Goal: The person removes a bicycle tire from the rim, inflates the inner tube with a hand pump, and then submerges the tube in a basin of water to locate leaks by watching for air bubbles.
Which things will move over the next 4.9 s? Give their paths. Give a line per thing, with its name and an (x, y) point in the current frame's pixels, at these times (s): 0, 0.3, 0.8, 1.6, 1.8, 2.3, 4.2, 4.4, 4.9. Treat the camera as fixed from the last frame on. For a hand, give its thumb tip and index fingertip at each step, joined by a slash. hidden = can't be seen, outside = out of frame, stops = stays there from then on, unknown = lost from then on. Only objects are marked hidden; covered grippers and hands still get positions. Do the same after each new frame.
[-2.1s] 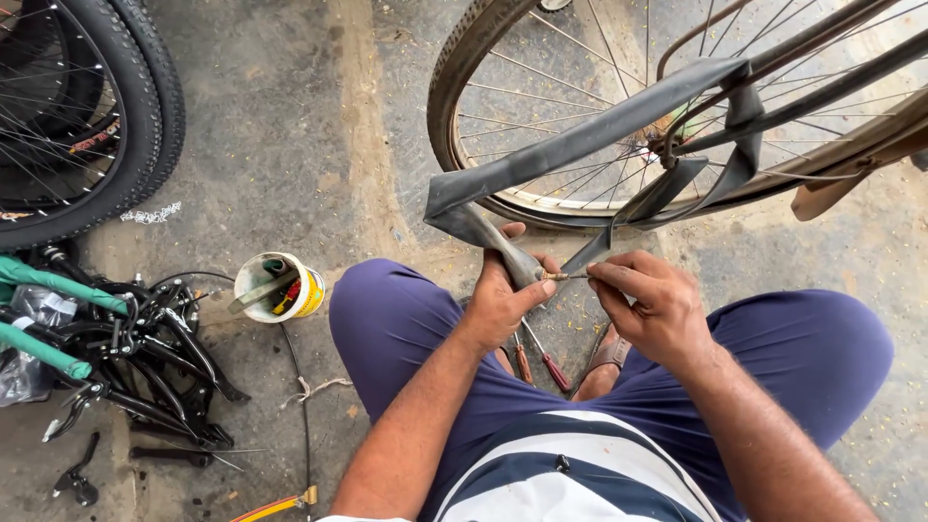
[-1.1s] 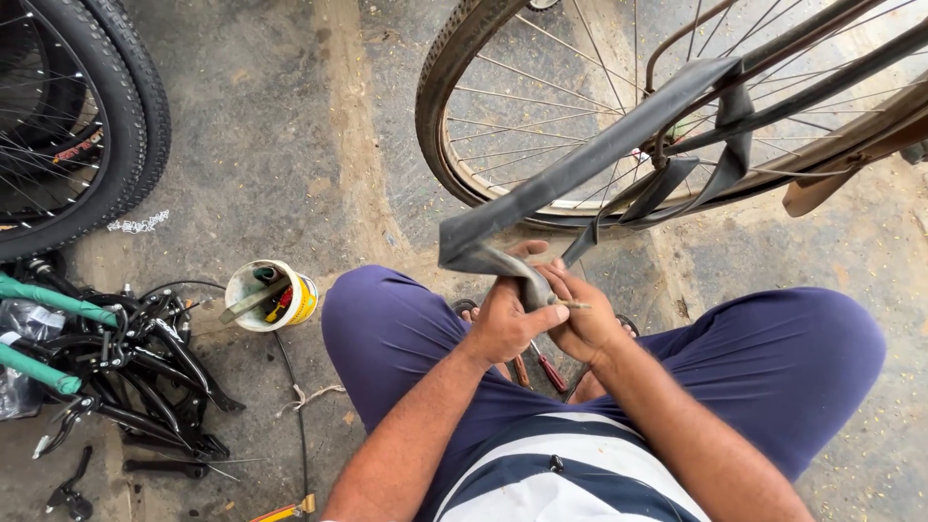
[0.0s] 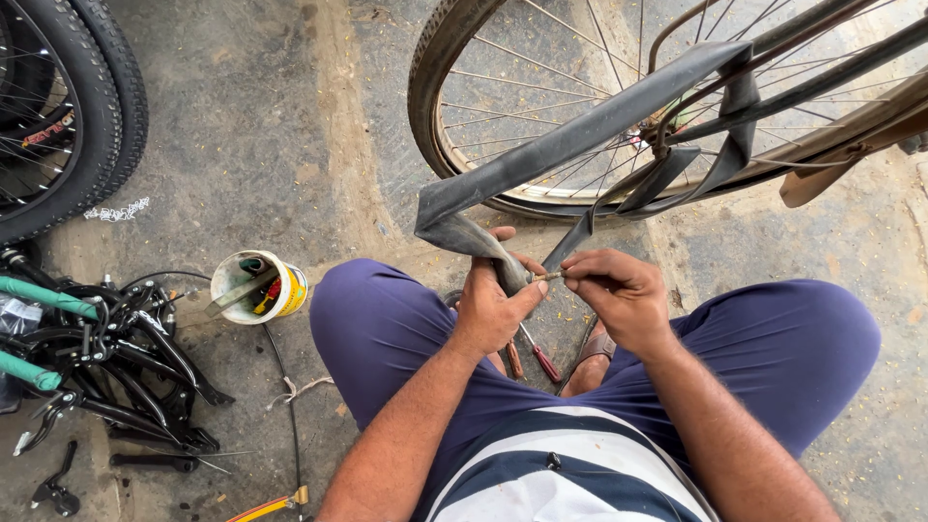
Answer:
grey rubber inner tube: (566, 142) (569, 148) (572, 146) (616, 205) (550, 123) (642, 57) (577, 166) (596, 154) (596, 154)
yellow air hose with brass nozzle: (270, 507) (270, 507) (270, 507) (270, 507) (270, 507) hidden outside outside (253, 307)
left hand: (541, 285)/(512, 232) (547, 295)/(519, 236) (549, 290)/(522, 234) (551, 295)/(548, 266) (526, 268)/(496, 211) (482, 194)/(447, 148) (283, 496)/(268, 483) (247, 453)/(220, 440) (420, 220)/(429, 167)
right hand: (569, 285)/(567, 274) (560, 273)/(575, 288) (559, 269)/(572, 280) (565, 262)/(563, 286) (653, 186)/(673, 191) outside (739, 188)/(759, 163) (721, 202)/(753, 171) (473, 263)/(466, 182)

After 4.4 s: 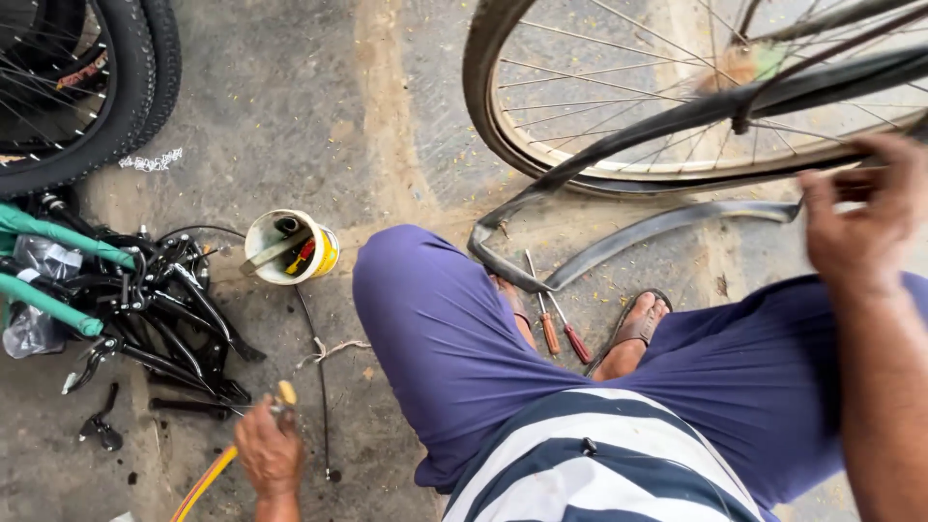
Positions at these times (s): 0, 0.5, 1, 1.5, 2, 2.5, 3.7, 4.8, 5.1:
grey rubber inner tube: (667, 122) (667, 122) (732, 98) (681, 107) (614, 91) (658, 32) (725, 37) (769, 3) outside
yellow air hose with brass nozzle: (218, 467) (377, 281) (632, 238) (668, 241) (591, 267) (621, 249) (594, 292) (606, 300) (608, 305)
left hand: (292, 402)/(266, 388) (504, 184)/(527, 126) (568, 186)/(554, 171) (532, 245)/(507, 199) (597, 132)/(566, 131) (569, 161)/(600, 140) (632, 189)/(626, 169) (629, 191)/(627, 175) (620, 197)/(616, 183)
right hand: (805, 181)/(848, 149) (552, 233)/(549, 145) (685, 228)/(666, 220) (737, 240)/(707, 228) (760, 186)/(717, 191) (861, 141)/(792, 157) (680, 163)/(645, 210) (659, 174)/(633, 220) (651, 175)/(629, 224)

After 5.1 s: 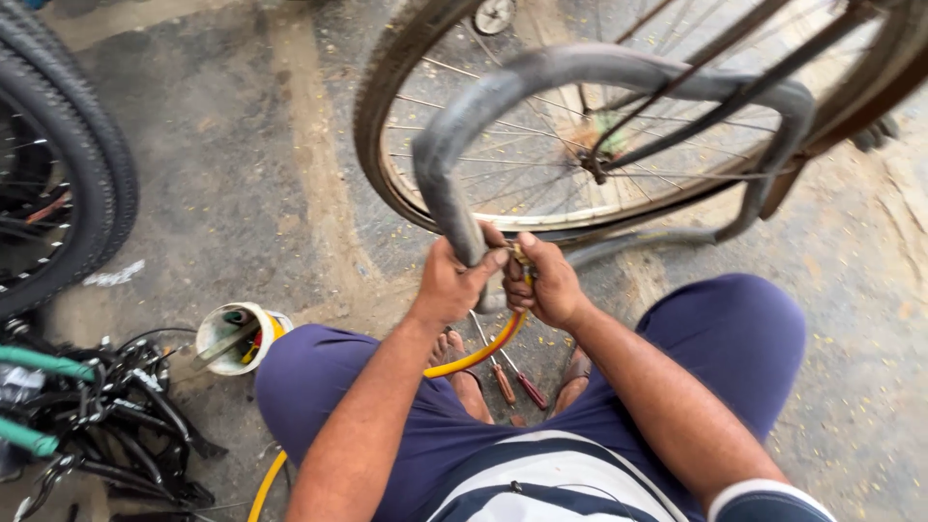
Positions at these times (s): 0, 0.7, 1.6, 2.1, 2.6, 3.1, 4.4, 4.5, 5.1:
grey rubber inner tube: (580, 64) (533, 62) (539, 73) (559, 27) (410, 95) (429, 123) (497, 104) (506, 92) (512, 94)
yellow air hose with brass nozzle: (481, 354) (589, 246) (592, 220) (603, 213) (617, 250) (578, 253) (433, 328) stops
left hand: (504, 256)/(499, 245) (394, 209)/(376, 212) (364, 194)/(331, 210) (394, 206)/(350, 210) (348, 223)/(298, 220) (367, 257)/(327, 219) (461, 258)/(447, 229) (463, 257)/(450, 229) (467, 256)/(454, 217)
right hand: (529, 233)/(523, 276) (800, 113)/(781, 127) (827, 99)/(819, 93) (801, 96)/(799, 95) (871, 124)/(861, 127) (864, 171)/(821, 176) (490, 228)/(483, 255) (489, 225)/(481, 251) (492, 223)/(481, 247)

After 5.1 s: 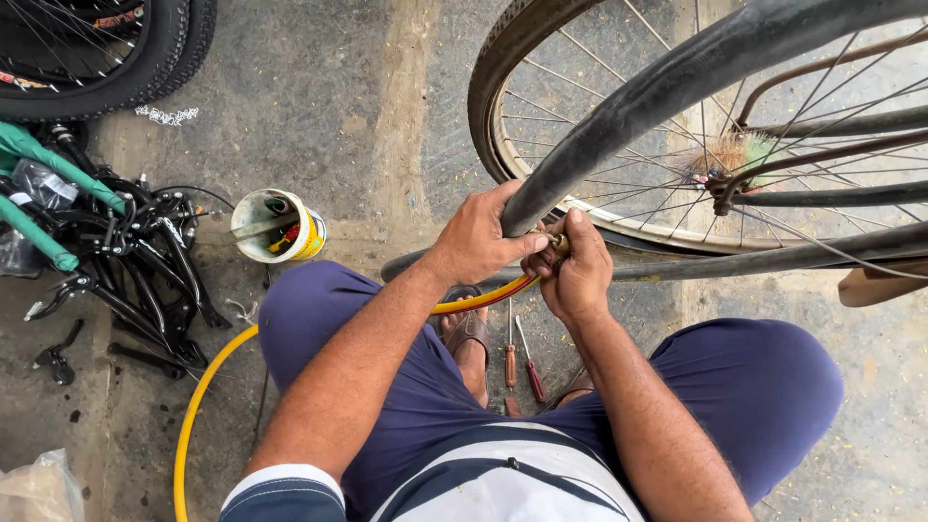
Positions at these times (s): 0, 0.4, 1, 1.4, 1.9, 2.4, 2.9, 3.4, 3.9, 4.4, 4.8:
grey rubber inner tube: (682, 75) (684, 68) outside outside outside (905, 77) (886, 96) (697, 69) (776, 299) (622, 323) (662, 313)
yellow air hose with brass nozzle: (481, 300) (481, 299) (461, 285) (495, 278) (484, 304) stops
left hand: (545, 241)/(546, 192) (547, 240)/(546, 203) (527, 229)/(528, 210) (466, 165)/(448, 148) (746, 65)/outside (860, 88)/outside (852, 90)/(919, 23) (678, 318)/(696, 266) (585, 357)/(587, 329) (514, 305)/(514, 261) (535, 283)/(507, 252)
right hand: (581, 212)/(558, 233) (573, 214)/(553, 236) (554, 199)/(534, 214) (591, 243)/(587, 253) (903, 229)/outside (914, 190)/outside (854, 253)/(915, 277) (723, 298)/(731, 279) (714, 334)/(716, 300) (728, 318)/(727, 320) (752, 332)/(736, 332)

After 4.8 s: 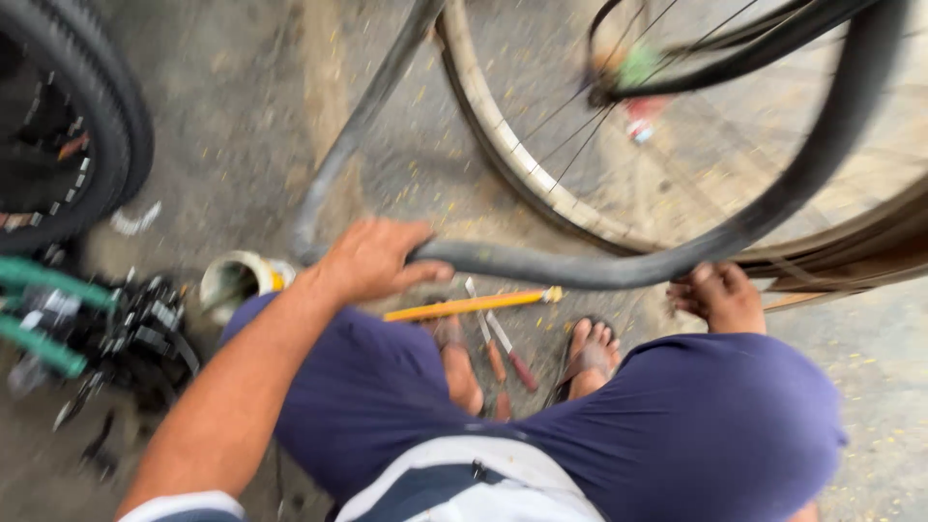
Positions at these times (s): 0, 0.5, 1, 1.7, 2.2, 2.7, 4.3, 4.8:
grey rubber inner tube: (594, 271) outside hidden outside outside outside outside (268, 279)
left hand: (445, 276)/(417, 252) (458, 286)/(464, 263) outside (761, 99)/(782, 29) (733, 105)/(737, 60) (923, 266)/outside (301, 202)/(280, 191) (118, 104)/(160, 111)
right hand: (703, 266)/(693, 270) (812, 67)/(893, 30) (798, 77)/(850, 71) (779, 147)/(831, 134) (806, 252)/(886, 244) (828, 242)/(887, 231) unknown

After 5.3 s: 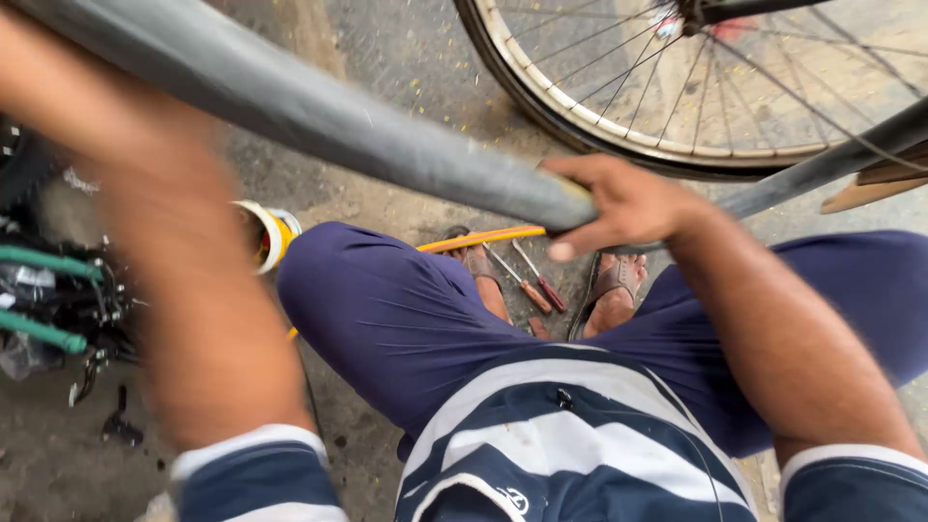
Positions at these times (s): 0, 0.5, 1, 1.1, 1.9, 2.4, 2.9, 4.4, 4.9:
grey rubber inner tube: (420, 157) (536, 103) (562, 152) (574, 171) outside stops
old roadster bicycle: (692, 17) (692, 17) (692, 17) (692, 17) (692, 17) (699, 16) outside outside hidden
right hand: (558, 256)/(532, 202) (640, 257)/(634, 214) (757, 182)/(753, 181) (756, 178)/(753, 174) (758, 22)/(743, 34) outside/(722, 27) outside (648, 162)/(660, 128) unknown

